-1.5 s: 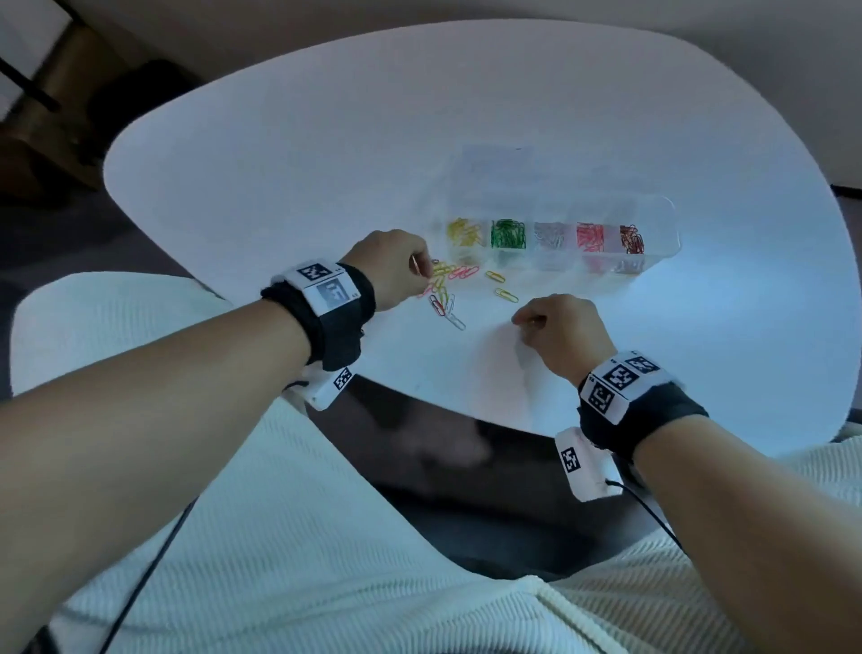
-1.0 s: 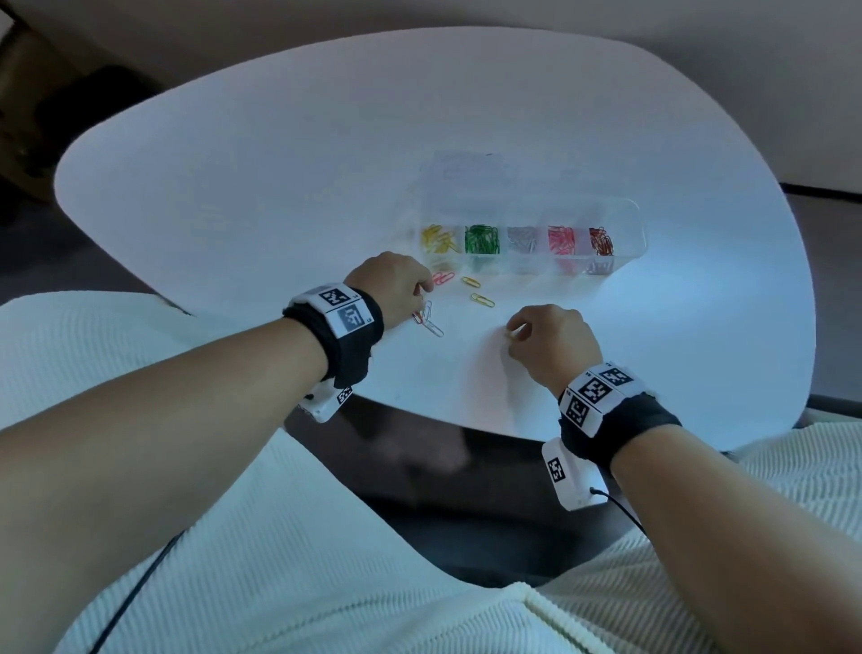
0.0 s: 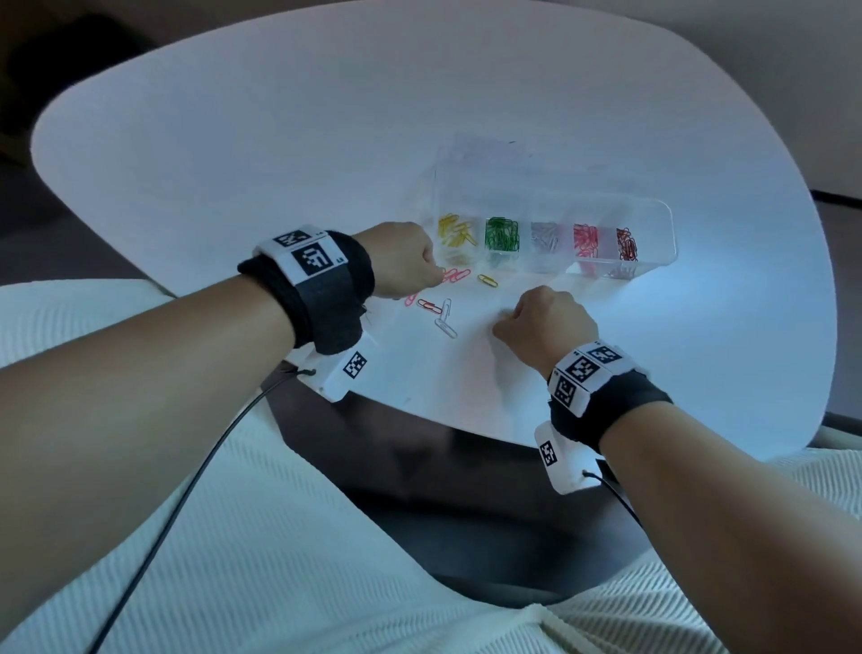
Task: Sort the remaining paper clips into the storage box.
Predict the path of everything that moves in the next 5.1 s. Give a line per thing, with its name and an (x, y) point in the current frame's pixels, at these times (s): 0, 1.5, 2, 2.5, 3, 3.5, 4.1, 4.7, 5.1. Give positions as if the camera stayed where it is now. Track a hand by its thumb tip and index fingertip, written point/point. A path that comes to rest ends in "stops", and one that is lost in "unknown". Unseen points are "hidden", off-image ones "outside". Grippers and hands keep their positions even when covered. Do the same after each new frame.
yellow paper clip: (488, 281) (495, 306) hidden hidden hidden hidden hidden hidden hidden
left hand: (427, 267)/(415, 281) (421, 279)/(423, 283) (429, 278)/(428, 282) (465, 192)/(452, 215) (425, 171)/(442, 184) (479, 169)/(467, 186) (399, 241)/(409, 239) (408, 261)/(417, 257) (402, 267)/(411, 268)
right hand: (505, 321)/(522, 326) (496, 302)/(501, 303) (515, 299)/(518, 313) (519, 220)/(525, 230) (492, 147)/(477, 184) (564, 199)/(547, 204) (449, 293)/(439, 278) (430, 281)/(429, 286) (450, 276)/(454, 289)

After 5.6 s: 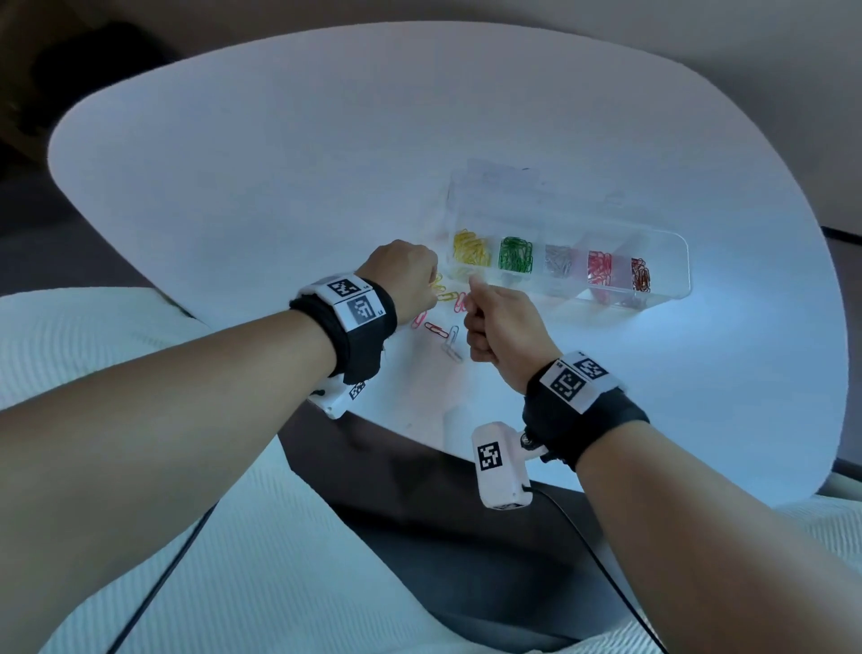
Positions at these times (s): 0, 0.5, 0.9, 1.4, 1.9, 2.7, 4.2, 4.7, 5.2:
left hand: (426, 289)/(426, 286) (416, 258)/(421, 269) (426, 249)/(439, 264) (426, 238)/(408, 248) (415, 271)/(412, 270) (437, 270)/(414, 272) (462, 225)/(483, 223) (395, 287)/(419, 283) (405, 299)/(424, 303)
right hand: (474, 277)/(475, 311) (451, 295)/(449, 289) (454, 302)/(458, 309) (471, 294)/(468, 308) (452, 302)/(438, 293) (461, 311)/(476, 308) (532, 249)/(517, 222) (474, 295)/(478, 277) (502, 321)/(495, 314)

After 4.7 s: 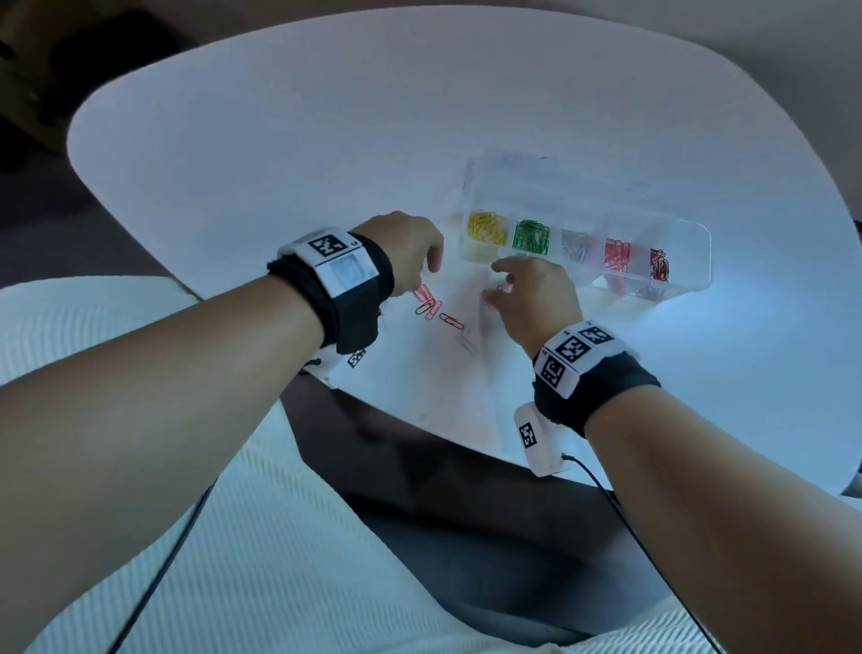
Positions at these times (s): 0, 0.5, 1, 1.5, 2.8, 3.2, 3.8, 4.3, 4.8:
pink paper clip: (424, 294) (428, 292) (431, 287) (428, 275) hidden hidden hidden hidden hidden
left hand: (411, 277)/(435, 273) (421, 289)/(439, 294) (418, 287)/(427, 288) (416, 286)/(424, 280) (604, 241)/(609, 230) (430, 323)/(438, 318) (437, 300)/(444, 286) (443, 302)/(437, 304) (460, 257)/(468, 243)
right hand: (491, 286)/(495, 269) (519, 313)/(512, 306) (515, 329)/(509, 318) (525, 335)/(512, 330) (757, 233)/(732, 241) (491, 348)/(497, 348) (484, 339)/(476, 347) (488, 343)/(482, 355) (515, 347)/(499, 332)

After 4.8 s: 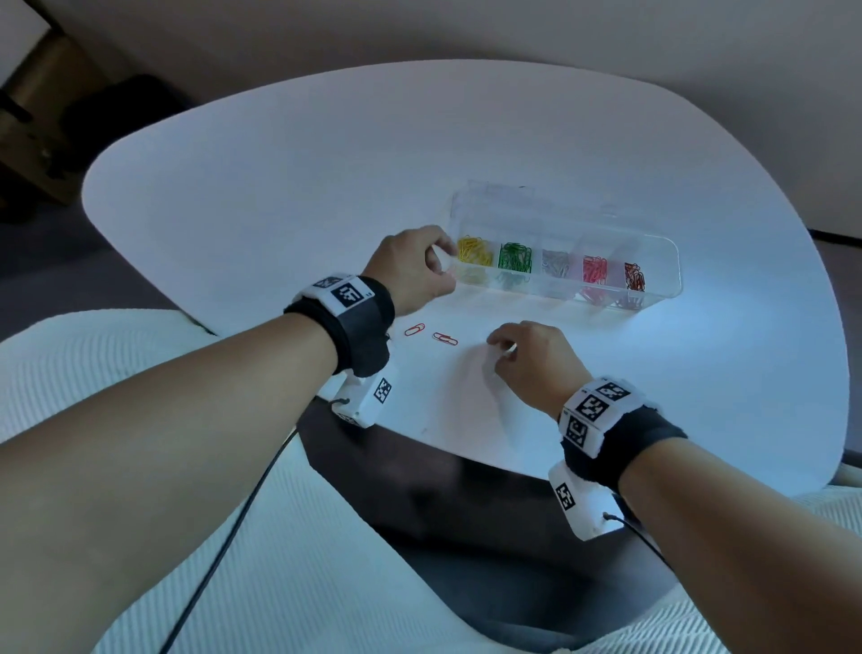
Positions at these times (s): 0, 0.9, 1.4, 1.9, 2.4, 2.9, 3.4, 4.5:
white paper clip: (484, 350) (484, 350) (484, 350) (484, 350) (543, 311) (611, 266) hidden hidden
left hand: (450, 277)/(456, 265) (428, 317)/(432, 325) (433, 306)/(445, 321) (444, 304)/(470, 323) (471, 273)/(474, 284) (445, 243)/(462, 241) (519, 256)/(555, 241) (408, 310)/(417, 311)
right hand: (507, 360)/(491, 347) (503, 373)/(506, 356) (510, 372)/(522, 381) (526, 348)/(517, 345) (498, 346)/(510, 344) (581, 269)/(578, 268) (642, 186)/(622, 211) (455, 340)/(459, 319)

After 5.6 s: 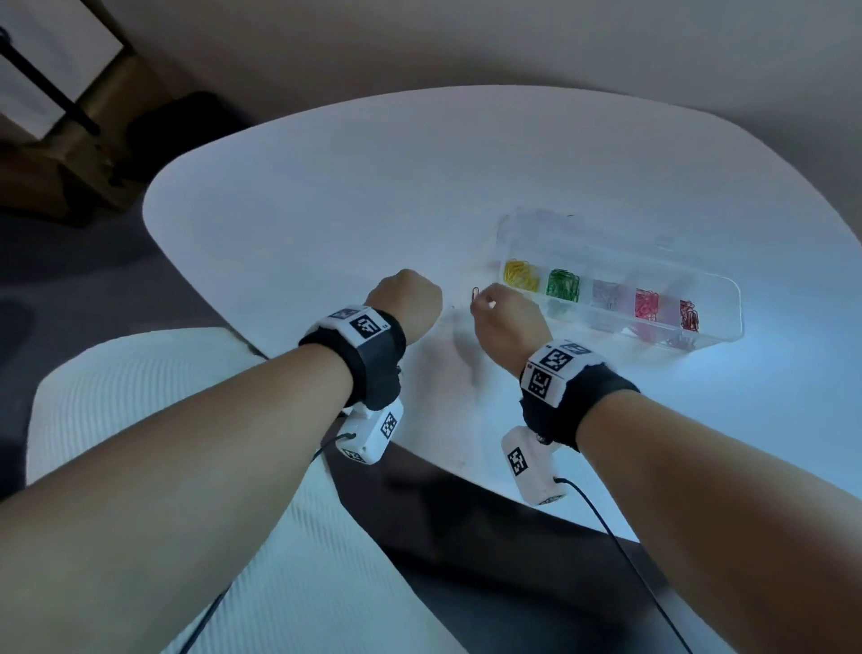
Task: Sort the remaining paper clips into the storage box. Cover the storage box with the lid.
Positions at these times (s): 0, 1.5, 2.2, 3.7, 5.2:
clear plastic box lid: (620, 255) (620, 255) (620, 255) (620, 255) (630, 270)
left hand: (416, 306)/(425, 320) (586, 313)/(578, 330) (650, 276)/(654, 292) (710, 269)/(708, 265) (554, 290)/(556, 274)
right hand: (483, 302)/(479, 310) (653, 411)/(669, 431) (707, 352)/(730, 362) (852, 251)/(810, 259) (730, 321)/(728, 298)

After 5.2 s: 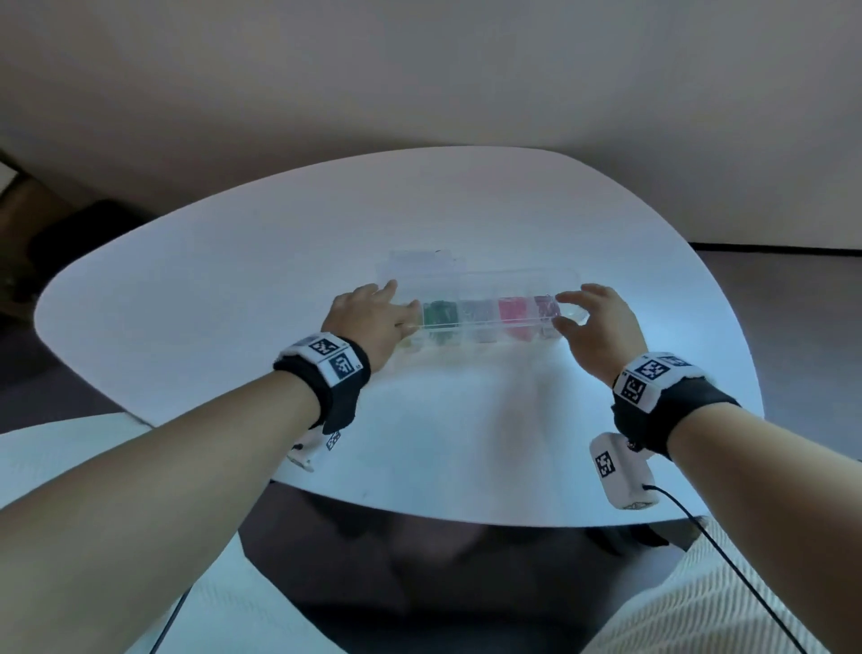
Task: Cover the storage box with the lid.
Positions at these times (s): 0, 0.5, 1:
left hand: (412, 317)/(419, 303) (406, 328)/(403, 328) (431, 341)/(410, 319)
right hand: (560, 313)/(559, 295) (552, 332)/(547, 321) (565, 331)/(555, 327)

